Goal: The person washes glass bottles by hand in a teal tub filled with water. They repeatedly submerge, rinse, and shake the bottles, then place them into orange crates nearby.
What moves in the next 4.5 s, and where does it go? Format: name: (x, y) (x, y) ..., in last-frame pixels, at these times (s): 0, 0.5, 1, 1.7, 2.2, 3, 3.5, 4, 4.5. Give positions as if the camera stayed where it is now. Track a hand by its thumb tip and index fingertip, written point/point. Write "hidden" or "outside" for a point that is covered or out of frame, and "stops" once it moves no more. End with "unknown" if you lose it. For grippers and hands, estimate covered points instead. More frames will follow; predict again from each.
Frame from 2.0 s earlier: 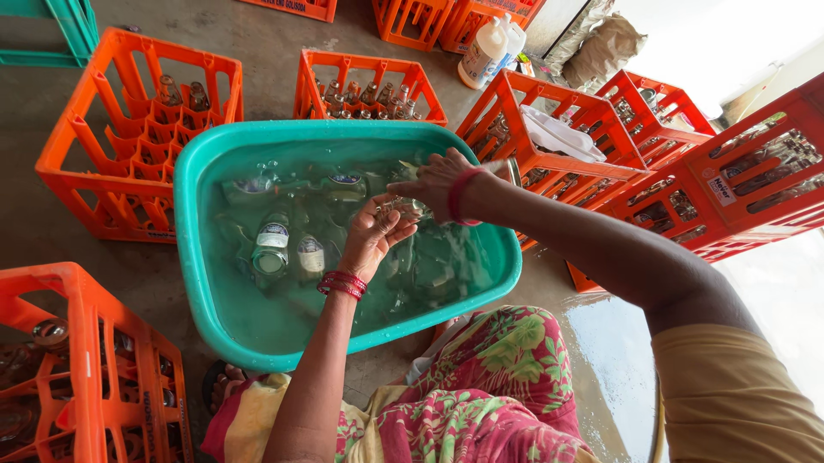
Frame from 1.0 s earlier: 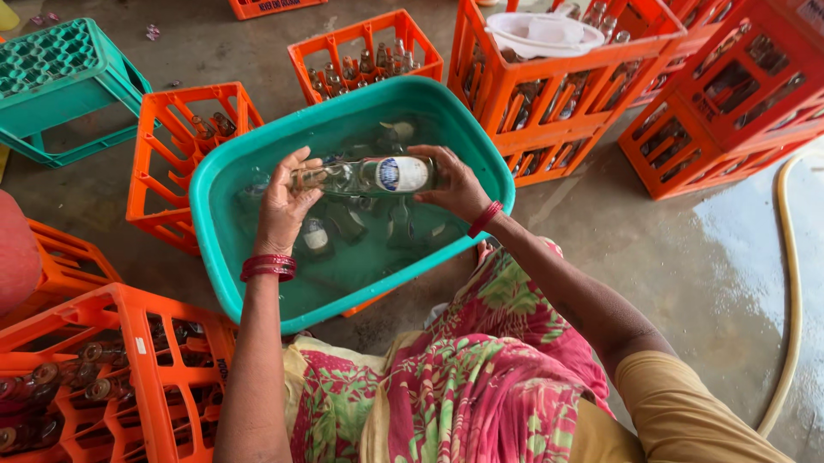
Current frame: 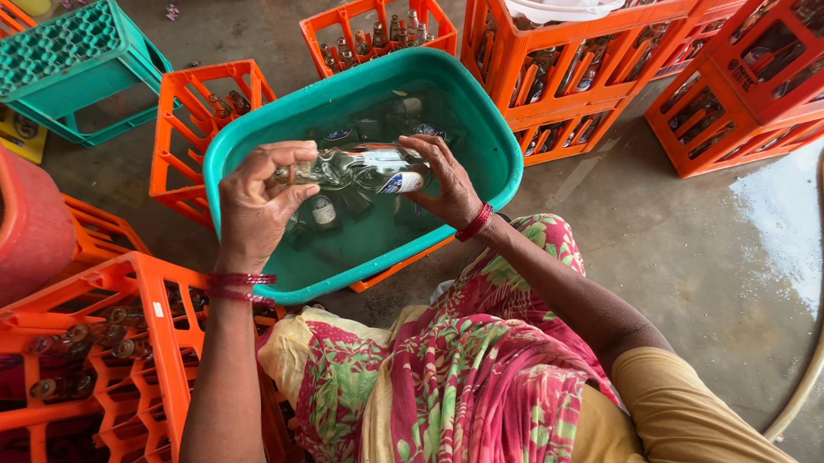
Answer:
clear glass bottle with blue and white label: (354, 168) (340, 179) (350, 182) (331, 200) (367, 235) stops
left hand: (319, 186)/(311, 159) (289, 205)/(277, 164) (294, 205)/(282, 167) (290, 223)/(280, 197) (331, 256)/(331, 235) (332, 253)/(323, 227) stops
right hand: (400, 196)/(403, 140) (396, 200)/(402, 148) (409, 197)/(403, 160) (391, 214)/(367, 165) (391, 245)/(377, 213) (410, 249)/(393, 219) stops

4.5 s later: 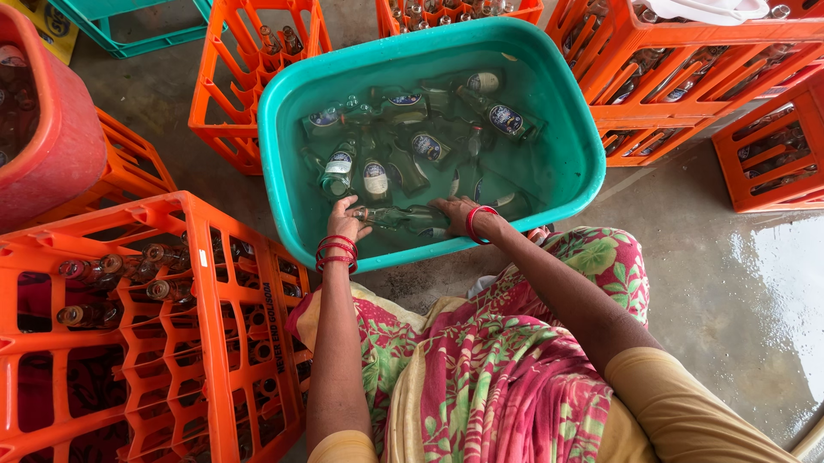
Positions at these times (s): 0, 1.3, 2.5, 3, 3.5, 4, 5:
clear glass bottle with blue and white label: (402, 219) (406, 217) (455, 96) (479, 93) (511, 119) (525, 129) (459, 141)
left hand: (358, 222)/(355, 197) (357, 221)/(354, 195) (350, 201)/(348, 184) (378, 196)/(382, 184) (389, 188)/(391, 169) (386, 187)/(388, 168) (449, 209)/(449, 169)
right hand: (447, 239)/(430, 205) (446, 236)/(428, 200) (452, 89)/(460, 74) (469, 87)/(477, 65) (492, 128)/(479, 85) (513, 145)/(489, 106) (451, 141)/(428, 91)

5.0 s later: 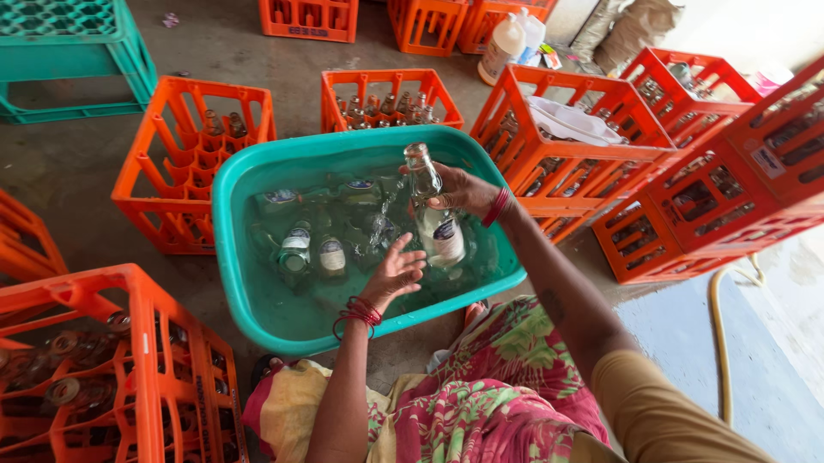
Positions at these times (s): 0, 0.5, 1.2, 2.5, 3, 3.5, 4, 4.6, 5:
clear glass bottle with blue and white label: (433, 210) (393, 207) (462, 214) (491, 206) (498, 200) (501, 194) (501, 194) (493, 194) (485, 198)
left hand: (415, 272)/(408, 238) (410, 256)/(377, 232) (386, 257)/(380, 240) (387, 256)/(384, 239) (388, 256)/(384, 239) (387, 254)/(383, 237) (388, 254)/(384, 237) (390, 253)/(386, 236) (396, 251)/(391, 233)
right hand: (429, 209)/(404, 170) (373, 214)/(399, 184) (443, 206)/(440, 188) (465, 198)/(461, 184) (468, 192)/(470, 179) (471, 187)/(474, 186) (466, 189)/(469, 183) (459, 195)/(467, 190) (448, 212)/(463, 200)

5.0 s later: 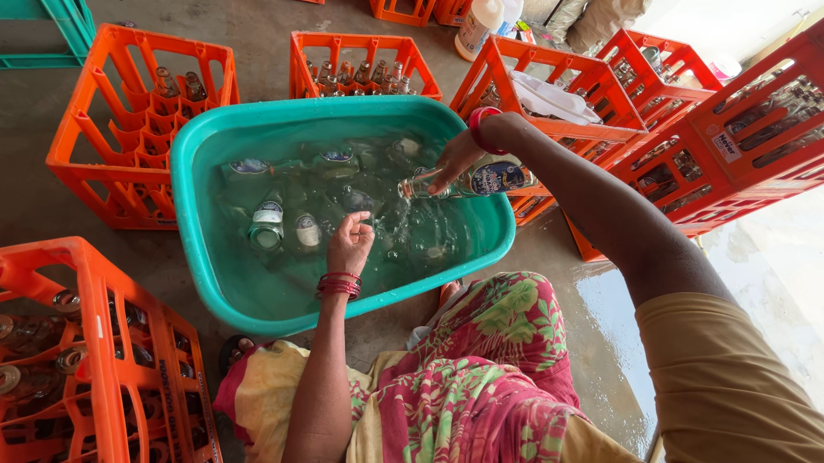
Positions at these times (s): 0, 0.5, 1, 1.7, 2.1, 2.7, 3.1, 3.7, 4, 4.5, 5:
clear glass bottle with blue and white label: (469, 180) (454, 199) (478, 228) (460, 239) (274, 430) outside outside hidden hidden hidden hidden
clear glass bottle with blue and white label: (268, 219) (268, 219) (268, 219) (268, 219) (268, 219) (268, 219) (268, 219) (268, 219) (268, 219) (300, 245) (314, 241)
left hand: (372, 232)/(368, 214) (407, 233)/(392, 199) (412, 209)/(406, 179) (439, 194)/(422, 163) unknown
right hand: (432, 193)/(444, 181) (419, 217)/(435, 195) (448, 215)/(420, 225) (431, 215)/(389, 186) (424, 245)/(413, 234) (417, 241)/(412, 238) (442, 245)/(431, 239) (382, 280)/(373, 265) (349, 283)/(340, 269) (295, 257)/(302, 238) (316, 278)/(324, 241)

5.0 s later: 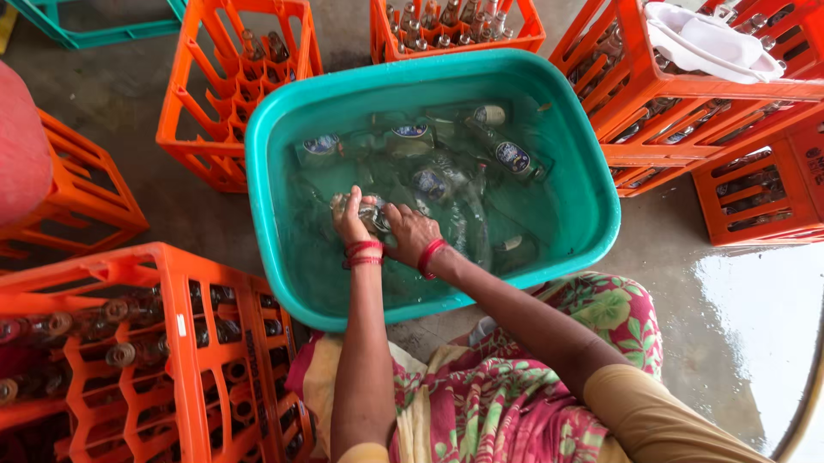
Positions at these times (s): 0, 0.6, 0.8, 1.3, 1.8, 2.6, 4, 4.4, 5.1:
clear glass bottle with blue and white label: (373, 216) (402, 220) (401, 226) (395, 219) (426, 219) (407, 197) (422, 229) (413, 232) (407, 241)
left hand: (353, 188)/(351, 194) (379, 182)/(379, 183) (372, 185)/(374, 186) (392, 190)/(375, 189) (422, 205)/(391, 173) (416, 195)/(391, 186) (377, 204)/(373, 192) (372, 206)/(359, 194) (324, 177)/(313, 165)
right hand: (378, 250)/(386, 211) (404, 216)/(399, 207) (405, 216)/(403, 205) (392, 234)/(402, 212) (425, 210)/(412, 193) (418, 219)/(419, 187) (427, 258)/(417, 215) (405, 258)/(404, 212) (401, 258)/(409, 228)

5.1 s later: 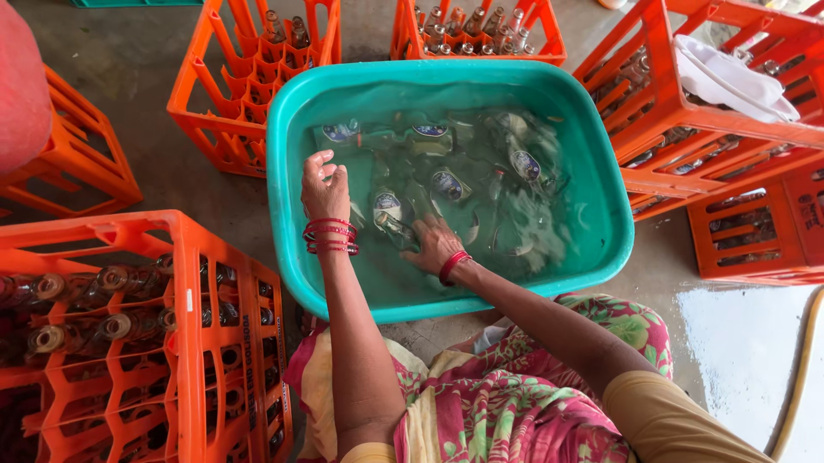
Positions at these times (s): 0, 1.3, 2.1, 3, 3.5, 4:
clear glass bottle with blue and white label: (415, 240) (498, 81) (433, 210) (423, 222) stops
left hand: (340, 167)/(330, 153) (337, 182)/(328, 167) (384, 194)/(383, 182) (375, 188)/(367, 175) stops
right hand: (404, 257)/(415, 229) (506, 72)/(499, 73) (424, 199)/(428, 197) (414, 215)/(432, 199) stops

